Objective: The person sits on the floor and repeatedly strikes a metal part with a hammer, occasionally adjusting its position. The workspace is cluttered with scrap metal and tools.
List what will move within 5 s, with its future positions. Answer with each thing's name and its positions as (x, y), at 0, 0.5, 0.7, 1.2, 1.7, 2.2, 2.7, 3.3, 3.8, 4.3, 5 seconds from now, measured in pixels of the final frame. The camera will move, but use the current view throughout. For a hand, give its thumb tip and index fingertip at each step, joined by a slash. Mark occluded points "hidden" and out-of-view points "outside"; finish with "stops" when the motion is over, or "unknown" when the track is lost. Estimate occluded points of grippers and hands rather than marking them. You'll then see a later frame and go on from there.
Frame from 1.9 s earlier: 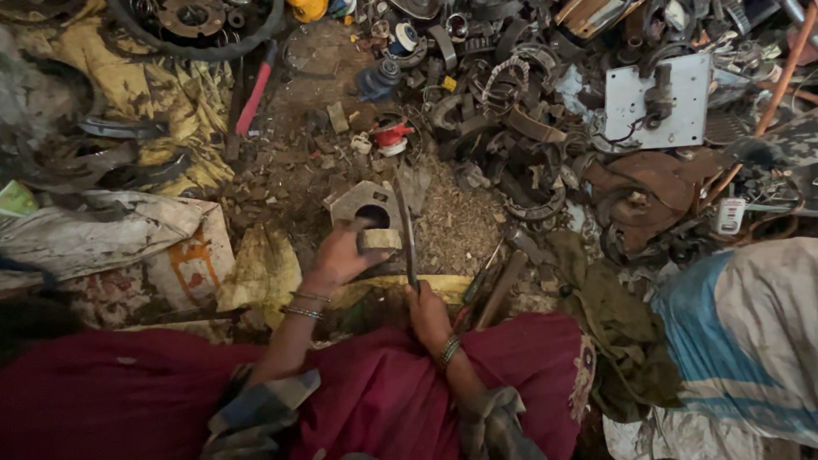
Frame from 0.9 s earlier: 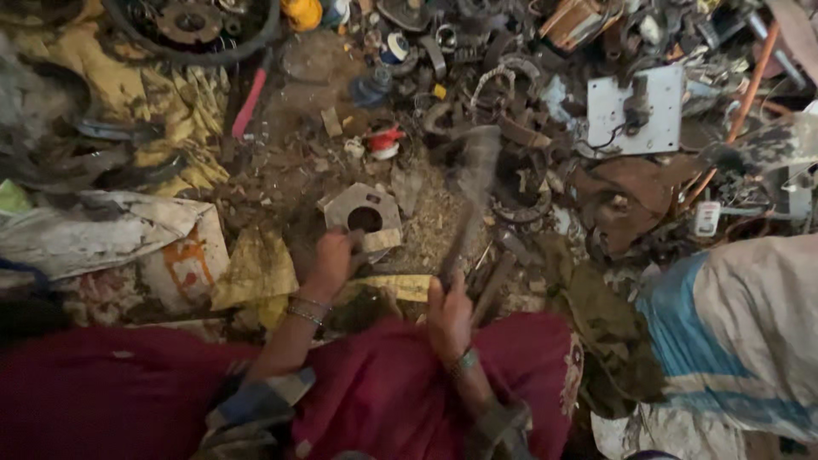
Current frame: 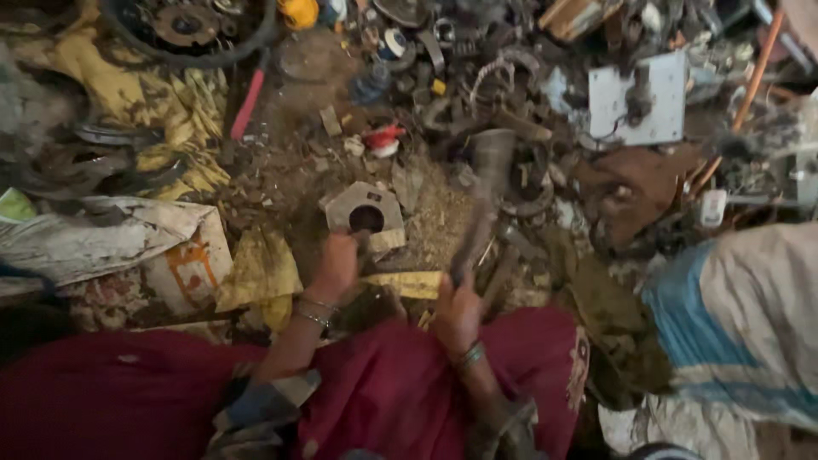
curved machete blade: (484, 215) (468, 218) (449, 223) (402, 236) (405, 226) (414, 229) (443, 220) (471, 228) (428, 231) (417, 245) (427, 239)
curved brake shoe with tan lining: (383, 239) (386, 242) (384, 243) (378, 240) (379, 239) (383, 244) (377, 233) (380, 241) (374, 244) (204, 166) hidden
left hand: (359, 258)/(366, 237) (362, 258)/(369, 238) (366, 259)/(364, 245) (367, 258)/(363, 242) (359, 246)/(361, 235) (356, 248)/(366, 232) (349, 248)/(357, 227) (361, 237)/(356, 241) (353, 255)/(355, 240) (235, 201)/(230, 193) (374, 315)/(385, 289)
right hand: (442, 287)/(448, 285) (435, 289)/(447, 286) (421, 296)/(430, 291) (415, 294)/(423, 291) (410, 283)/(421, 283) (413, 284)/(425, 283) (424, 291)/(437, 274) (426, 286)/(435, 285) (417, 279)/(425, 281) (416, 281)/(424, 271) (420, 271)/(426, 264)

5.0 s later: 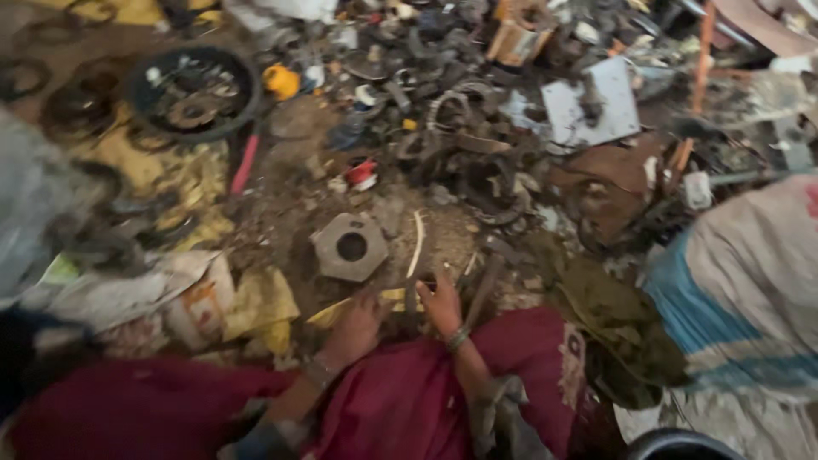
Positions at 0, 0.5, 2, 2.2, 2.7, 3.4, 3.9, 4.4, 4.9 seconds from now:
dark curved brake shoe: (504, 217) hidden (474, 234) (470, 229) (417, 275) (375, 264) (372, 265) (375, 261) (384, 237)
left hand: (377, 327)/(385, 302) (380, 338)/(395, 316) (393, 330)/(397, 309) (392, 323)/(399, 296) (388, 308)/(380, 270) (357, 268)/(351, 267) (357, 265)/(354, 266) (394, 278)/(385, 266) (383, 271)/(371, 244)
right hand: (418, 282)/(424, 276) (484, 216)/(504, 208) (496, 229)/(496, 226) (477, 244)/(477, 232) (436, 274)/(430, 267) (411, 280)/(405, 278) (401, 292)/(396, 286) (398, 288)/(399, 286) (435, 271)/(439, 261)

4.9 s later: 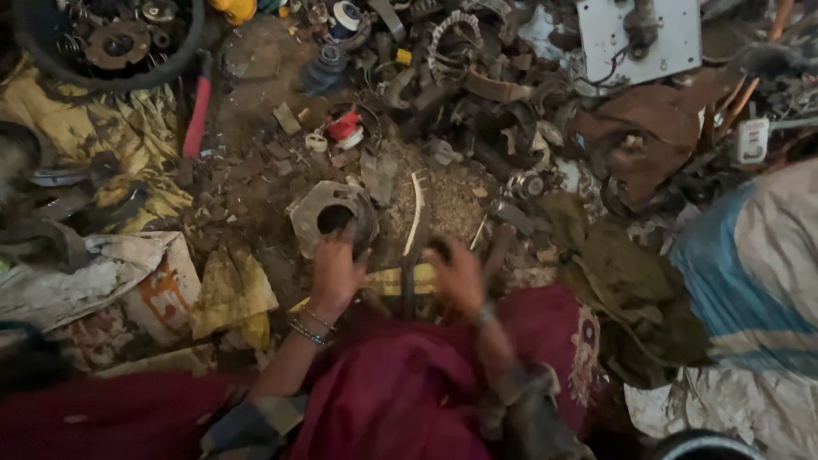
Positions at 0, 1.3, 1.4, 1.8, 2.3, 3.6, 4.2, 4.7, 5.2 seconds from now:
wooden-handled sledge hammer: (502, 240) (502, 240) (503, 241) (502, 240) (444, 229) (539, 205) (498, 189) (423, 200) (404, 229)
left hand: (367, 257)/(352, 224) (354, 254)/(352, 227) (355, 254)/(352, 226) (350, 251)/(349, 225) (350, 255)/(354, 230) (354, 252)/(353, 225) (349, 255)/(349, 228) (351, 258)/(350, 226) (347, 262)/(348, 246)
right hand: (429, 255)/(433, 241) (498, 241)/(496, 244) (494, 241)/(493, 243) (493, 241)/(502, 238) (420, 254)/(456, 227) (475, 208)/(508, 195) (455, 218)/(494, 198) (414, 236)/(446, 209) (405, 254)/(427, 231)

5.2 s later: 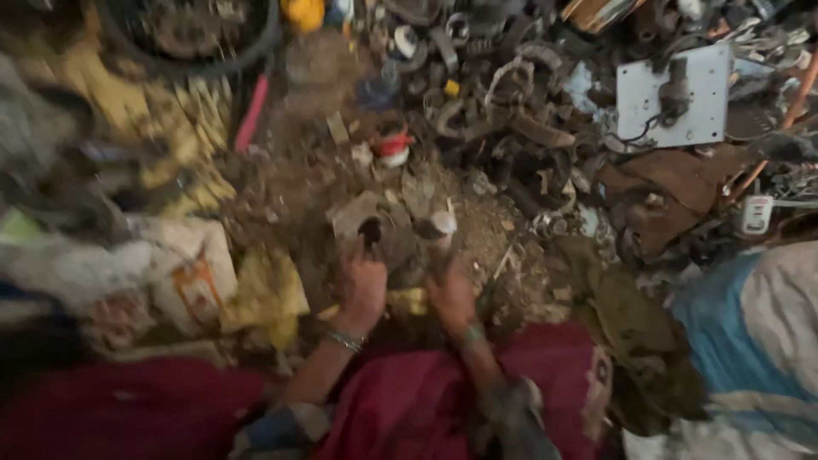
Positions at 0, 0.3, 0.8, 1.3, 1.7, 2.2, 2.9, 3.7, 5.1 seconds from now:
wooden-handled sledge hammer: (438, 248) (546, 239) (486, 240) (445, 248) (595, 285) (572, 266) (608, 288) (590, 313) (561, 288)
left hand: (370, 272)/(371, 256) (380, 270)/(381, 246) (377, 273)/(378, 247) (381, 270)/(379, 252) (381, 268)/(380, 250) (382, 270)/(382, 250) (385, 271)/(382, 255) (381, 271)/(380, 262) (381, 272)/(387, 249)
right hand: (429, 272)/(453, 253) (493, 256)/(530, 245) (462, 272)/(492, 249) (429, 278)/(455, 251) (504, 269)/(529, 258) (507, 272)/(536, 261) (528, 273)/(556, 262) (522, 293)/(548, 289) (490, 286)/(513, 268)

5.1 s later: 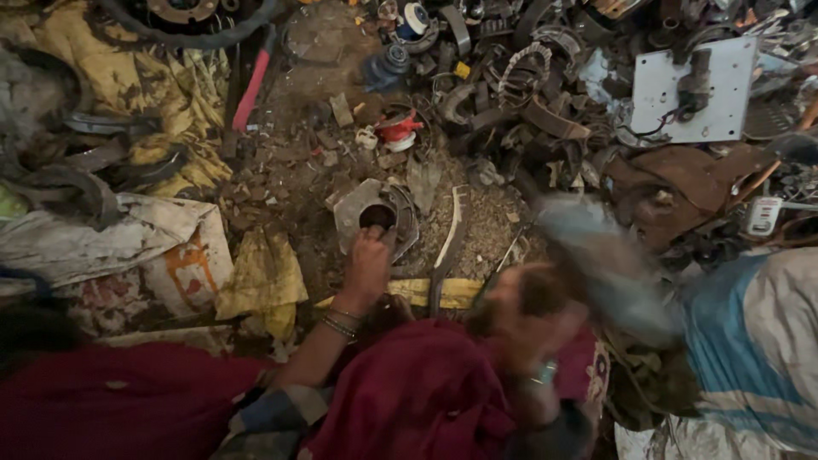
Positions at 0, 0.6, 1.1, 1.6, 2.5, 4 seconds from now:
dark curved brake shoe: (405, 215) (406, 211) (404, 206) (410, 210) (404, 198) (390, 258)
wooden-handled sledge hammer: (573, 281) (743, 325) (469, 251) (439, 266) (458, 227) (491, 271)
left hand: (385, 257)/(391, 234) (391, 254)/(388, 245) (386, 248)/(385, 243) (394, 254)/(392, 251) (381, 259)/(379, 249) (387, 216)/(382, 228)
right hand: (499, 277)/(523, 258) (605, 277)/(648, 259) (464, 299)/(483, 269) (440, 297)/(460, 266) (450, 290)/(475, 261) (485, 265)/(481, 266)

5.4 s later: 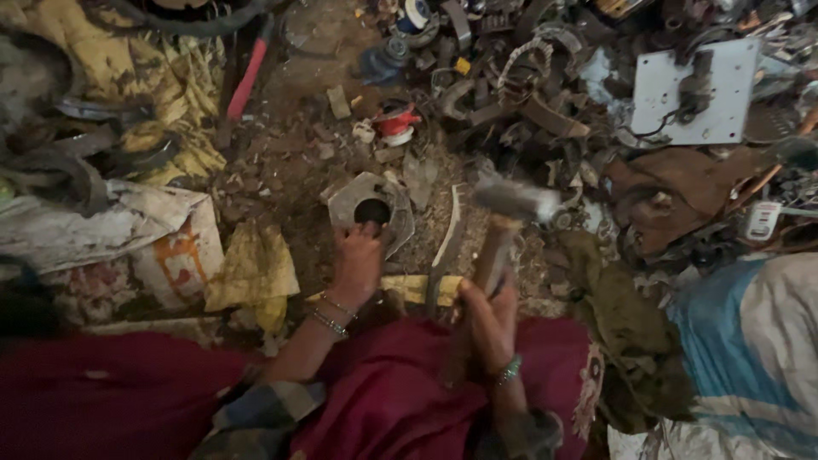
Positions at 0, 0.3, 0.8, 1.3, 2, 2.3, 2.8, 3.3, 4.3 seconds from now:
wooden-handled sledge hammer: (500, 238) (472, 235) (541, 257) (495, 240) (489, 250) (487, 256) (557, 256) (451, 251) (572, 277)
left hand: (379, 254)/(385, 239) (374, 256)/(377, 252) (378, 255)/(382, 235) (380, 257)/(387, 235) (379, 259)/(379, 254) (380, 260)/(376, 261) (382, 267)/(377, 263) (380, 249)/(383, 237) (378, 254)/(390, 235)
right hand: (466, 284)/(477, 275) (443, 278)/(462, 260) (483, 293)/(506, 271) (467, 297)/(486, 278) (461, 310)/(483, 284) (456, 309)/(474, 283) (500, 297)/(526, 273) (445, 301)/(463, 279) (500, 312)/(529, 283)

